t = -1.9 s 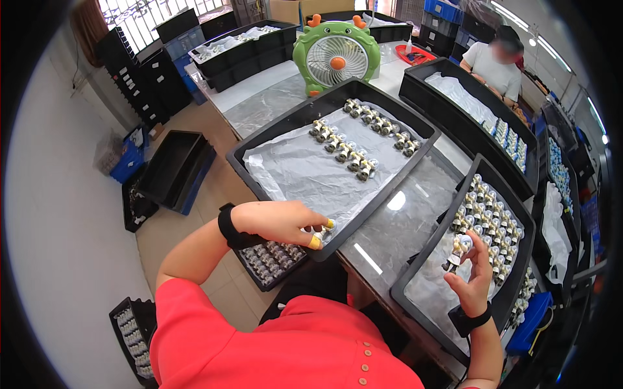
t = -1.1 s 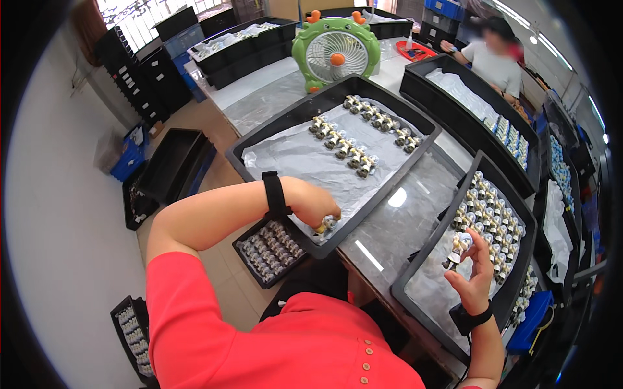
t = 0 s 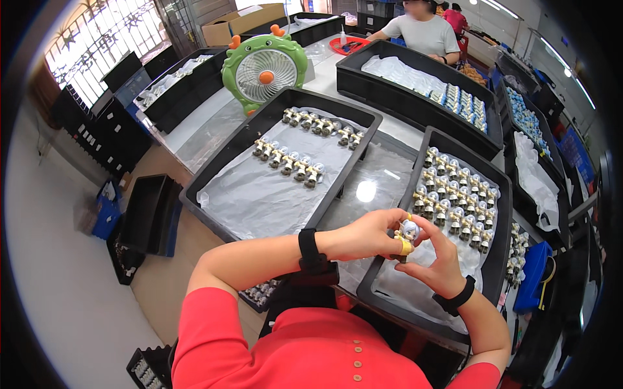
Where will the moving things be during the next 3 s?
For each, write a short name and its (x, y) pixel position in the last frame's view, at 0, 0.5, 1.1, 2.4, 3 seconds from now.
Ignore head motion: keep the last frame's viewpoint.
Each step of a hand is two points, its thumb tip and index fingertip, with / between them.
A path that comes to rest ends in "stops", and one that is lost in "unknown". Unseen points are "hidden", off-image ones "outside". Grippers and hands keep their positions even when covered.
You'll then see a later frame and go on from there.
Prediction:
white-haired doll figurine: (405, 238) (300, 191) (307, 218) stops
left hand: (412, 247)/(415, 226) (303, 198)/(310, 184) (301, 226)/(311, 211) (300, 220)/(309, 207) (305, 221)/(313, 208)
right hand: (401, 268)/(417, 217) (416, 254)/(423, 215) (419, 249)/(420, 223) (420, 246)/(417, 230) (420, 246)/(417, 231)

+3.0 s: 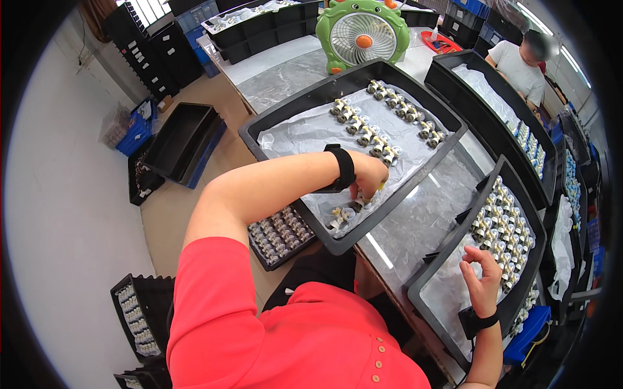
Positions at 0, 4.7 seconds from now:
left hand: (364, 198)/(373, 188) (353, 211)/(359, 187)

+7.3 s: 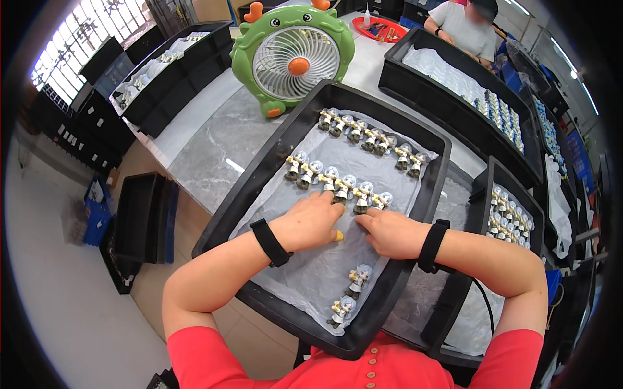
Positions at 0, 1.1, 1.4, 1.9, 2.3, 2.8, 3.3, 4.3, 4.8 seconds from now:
white-haired doll figurine: (506, 262) (506, 262) (502, 253) (505, 268) (488, 289) (482, 288) stops
left hand: (337, 237)/(338, 210) (388, 258)/(395, 231) (475, 325)/(478, 313) (485, 293)/(482, 271) (492, 296)/(493, 267) (484, 289)/(488, 266) (481, 281)/(485, 263) stops
right hand: (370, 238)/(360, 220) (514, 272)/(517, 258) (495, 268)/(502, 242) (497, 285)/(520, 241) (475, 304)/(511, 269) (467, 306)/(510, 264) (468, 310)/(500, 263) (471, 307)/(490, 263) (469, 309)/(490, 264)

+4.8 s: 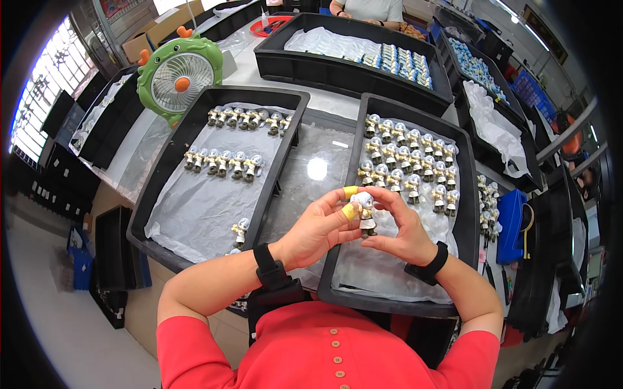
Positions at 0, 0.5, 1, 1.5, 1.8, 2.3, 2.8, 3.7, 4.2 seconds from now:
left hand: (352, 204)/(362, 191) (357, 207)/(371, 198) (352, 201)/(370, 198) (360, 220)/(363, 195) (361, 226)/(371, 198) (357, 203)/(378, 204) (352, 199)/(374, 198) (366, 237)/(372, 189) (365, 235)/(369, 196)
right hand: (365, 243)/(369, 188) (364, 243)/(380, 189) (363, 243)/(377, 185) (366, 234)/(380, 194) (363, 236)/(373, 196) (355, 250)/(369, 190) (359, 248)/(369, 188) (378, 219)/(369, 190) (375, 219)/(374, 188)

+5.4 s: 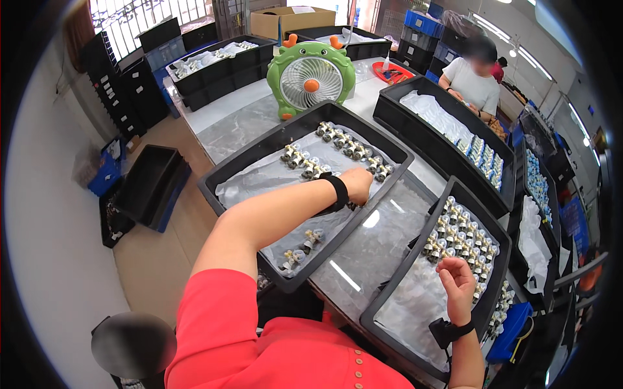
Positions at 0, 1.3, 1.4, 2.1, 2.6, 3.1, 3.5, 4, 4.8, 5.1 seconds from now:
white-haired doll figurine: (474, 279) (474, 279) (474, 279) (474, 279) (474, 279) (468, 280) (472, 284) (437, 268) (419, 271) (418, 271)
left hand: (358, 201)/(357, 192) (332, 180)/(337, 170) (328, 179)/(332, 170) (311, 199)/(313, 190) (355, 232)/(364, 217) (408, 319)/(414, 317) (422, 314)/(429, 313) (431, 276)/(433, 265) (421, 278)/(432, 260) (422, 278)/(431, 259)
right hand: (443, 272)/(445, 261) (428, 277)/(427, 270) (428, 277)/(427, 270) (426, 277)/(426, 269) (429, 274)/(428, 266) (461, 289)/(467, 271) (466, 295)/(473, 277) (436, 287)/(450, 253) (409, 292)/(431, 254) (408, 292)/(431, 253)

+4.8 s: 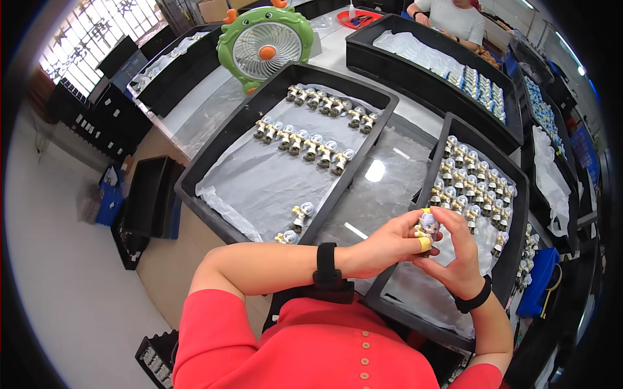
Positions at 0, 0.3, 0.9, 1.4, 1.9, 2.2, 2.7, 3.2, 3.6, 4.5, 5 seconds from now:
left hand: (430, 241)/(441, 216) (430, 241)/(440, 215) (430, 245)/(439, 217) (426, 235)/(434, 212) (417, 219)/(434, 211) (415, 217)/(435, 210) (416, 213)/(435, 212) (417, 212)/(433, 207) (418, 215)/(436, 208) (416, 208)/(432, 204) (424, 224)/(427, 204)

